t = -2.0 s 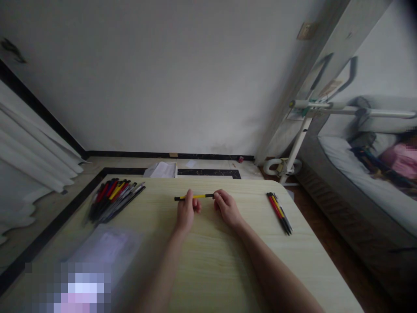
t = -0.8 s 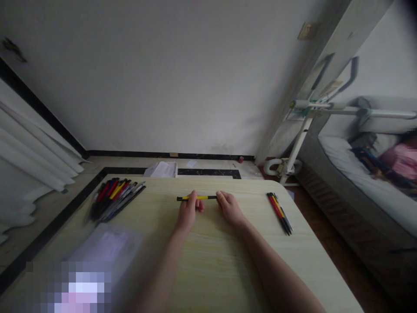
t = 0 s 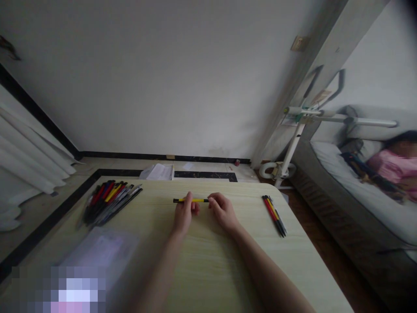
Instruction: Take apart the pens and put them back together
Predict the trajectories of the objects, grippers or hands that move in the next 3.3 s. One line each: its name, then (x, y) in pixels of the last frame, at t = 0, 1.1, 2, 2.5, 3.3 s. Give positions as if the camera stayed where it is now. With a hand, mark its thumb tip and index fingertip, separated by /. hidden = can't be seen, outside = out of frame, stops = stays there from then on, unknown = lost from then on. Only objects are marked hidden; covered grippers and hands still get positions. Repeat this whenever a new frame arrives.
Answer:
yellow pen with black grip: (195, 201) (203, 199) (259, 205) (304, 209) (288, 213)
left hand: (190, 195)/(192, 208) (201, 197)/(202, 201) (205, 202)/(205, 205) stops
right hand: (211, 200)/(208, 201) (208, 206)/(205, 204) (256, 212)/(252, 209) (299, 218)/(294, 215) (291, 218)/(285, 216)

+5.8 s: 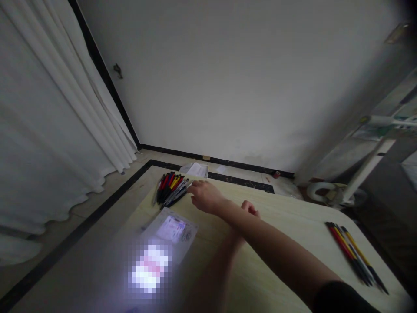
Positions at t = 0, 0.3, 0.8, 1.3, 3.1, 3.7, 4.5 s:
black pen: hidden hidden (176, 200) (178, 199) (223, 179) (267, 195) (253, 201)
left hand: (256, 214)/(257, 213) (255, 216)/(253, 214) (256, 220)/(252, 215) (256, 220)/(252, 215) (257, 212)/(256, 211) (255, 202)/(260, 208) (244, 195)/(246, 200)
right hand: (195, 197)/(190, 194) (189, 194)/(186, 192) (189, 195)/(187, 195) (190, 196)/(188, 194) (226, 185)/(222, 179) (264, 195)/(264, 193) (274, 203)/(268, 216)

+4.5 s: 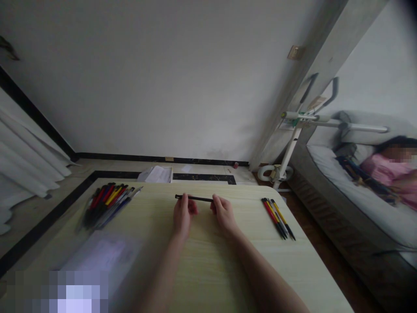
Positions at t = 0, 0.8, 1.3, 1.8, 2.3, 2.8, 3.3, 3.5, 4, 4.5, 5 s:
left hand: (187, 196)/(192, 199) (193, 198)/(195, 213) stops

